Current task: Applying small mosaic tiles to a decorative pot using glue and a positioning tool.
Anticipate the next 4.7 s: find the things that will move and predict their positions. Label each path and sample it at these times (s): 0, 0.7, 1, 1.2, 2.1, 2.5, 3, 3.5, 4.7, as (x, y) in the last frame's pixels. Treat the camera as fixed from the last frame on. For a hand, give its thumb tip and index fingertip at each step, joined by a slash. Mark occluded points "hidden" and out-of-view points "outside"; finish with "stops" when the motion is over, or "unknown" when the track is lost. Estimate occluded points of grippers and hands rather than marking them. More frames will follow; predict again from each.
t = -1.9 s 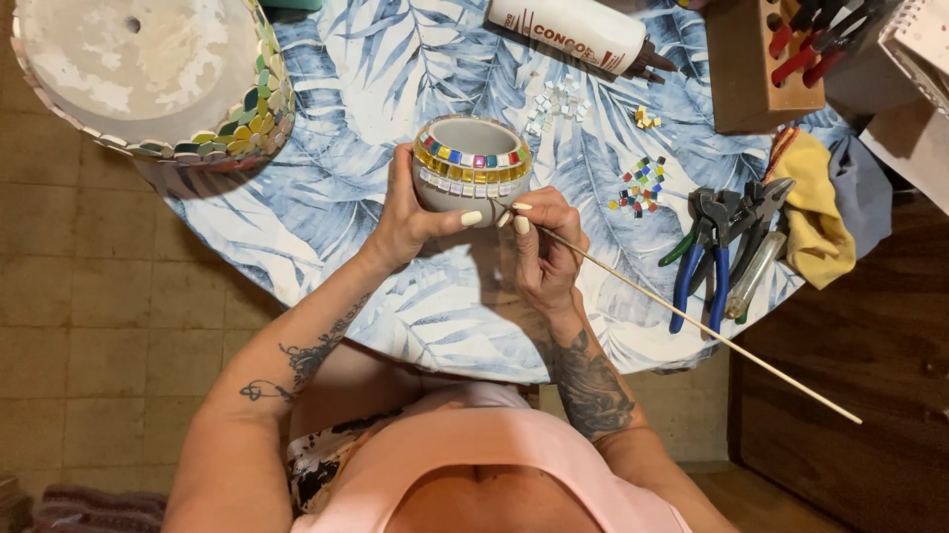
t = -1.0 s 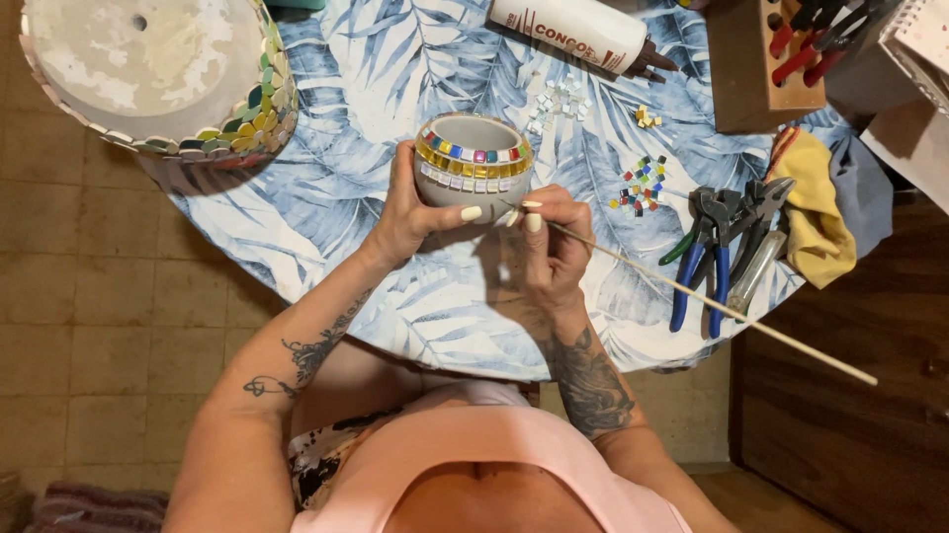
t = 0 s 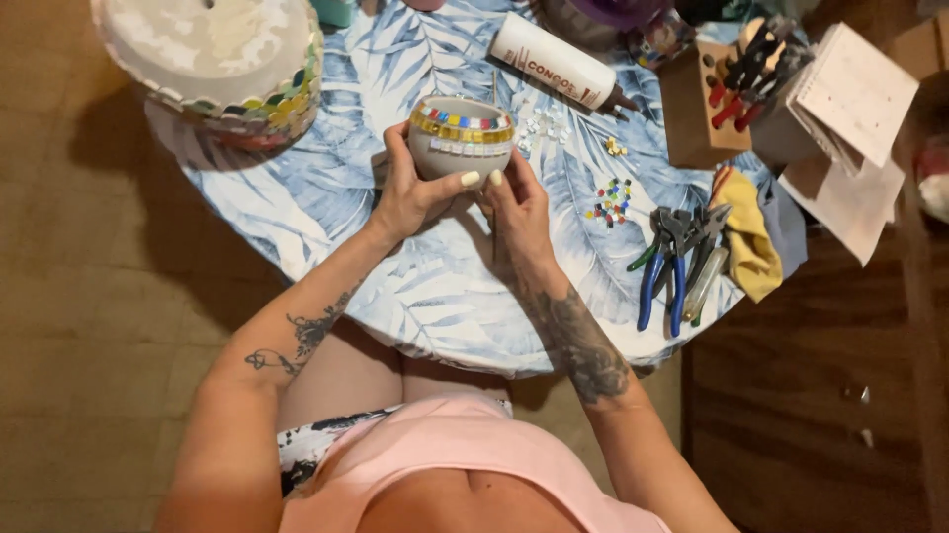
small gray pot with mosaic tile rows: (460, 144) (474, 142) (471, 146) (469, 149) (465, 147) (458, 148) (454, 138) (453, 118) (464, 128)
left hand: (483, 184)/(425, 125) (480, 202)/(427, 125) (481, 206)/(429, 128) (486, 212)/(428, 121) (495, 199)/(448, 129) (487, 182)/(461, 136) (495, 167)/(460, 122) (484, 150)/(458, 99) (500, 160)/(461, 113)
right hand: (485, 176)/(496, 139) (515, 166)/(512, 140) (510, 171)/(514, 144) (504, 177)/(517, 145) (507, 194)/(519, 160) (505, 202)/(507, 163) (534, 144)/(539, 131) (531, 131)/(534, 124) (535, 144)/(538, 144)

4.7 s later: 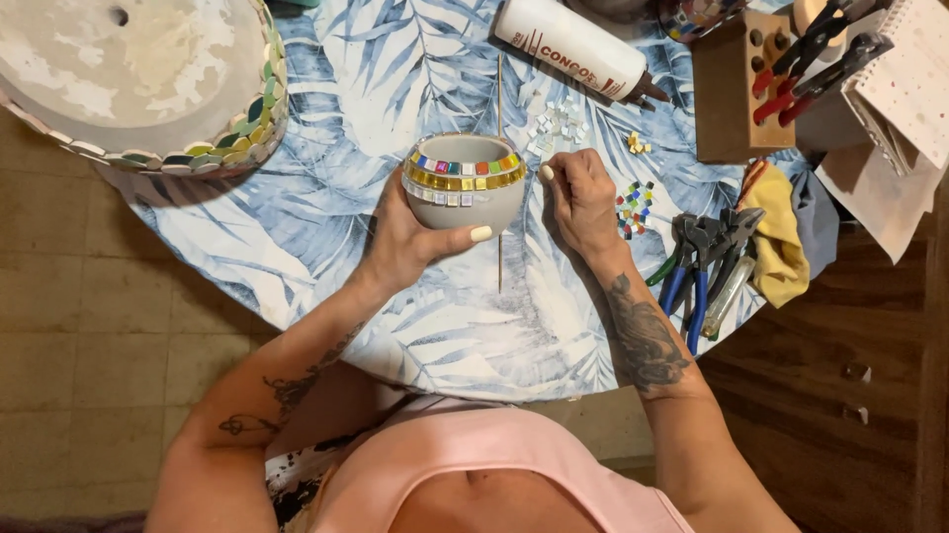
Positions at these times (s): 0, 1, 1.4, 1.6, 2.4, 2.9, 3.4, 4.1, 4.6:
small silver mosaic tile: hidden hidden (542, 126) (521, 188) (472, 204) stops
left hand: (510, 233)/(460, 156) (478, 226)/(469, 157) (474, 229)/(465, 161) (508, 230)/(455, 161) (506, 237)/(450, 171) (500, 238)/(442, 169) stops
right hand: (547, 168)/(550, 166) (534, 123)/(541, 116) (546, 129)/(551, 125) (525, 186)/(532, 175) (480, 206)/(485, 204) stops

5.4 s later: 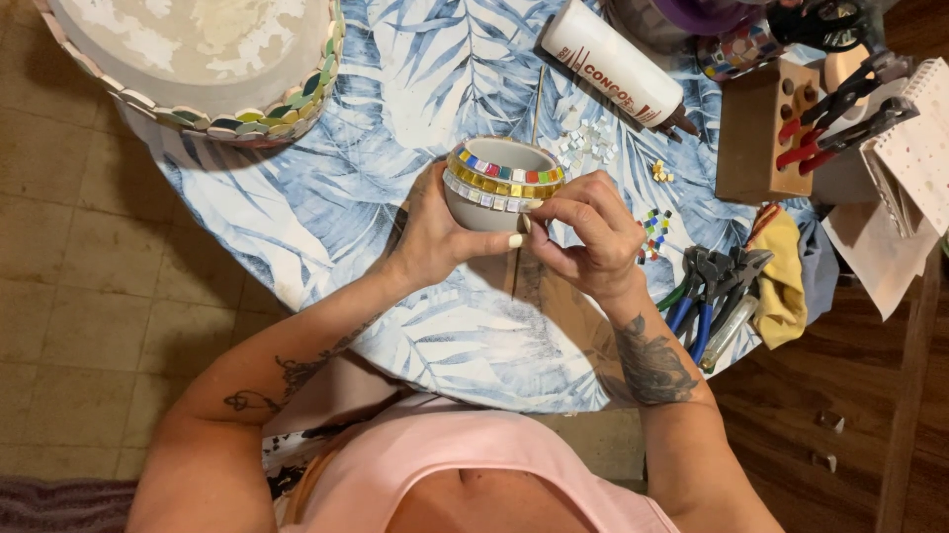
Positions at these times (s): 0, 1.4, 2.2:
right hand: (529, 209)/(538, 211) (539, 228)/(542, 222) (544, 223)/(541, 218)

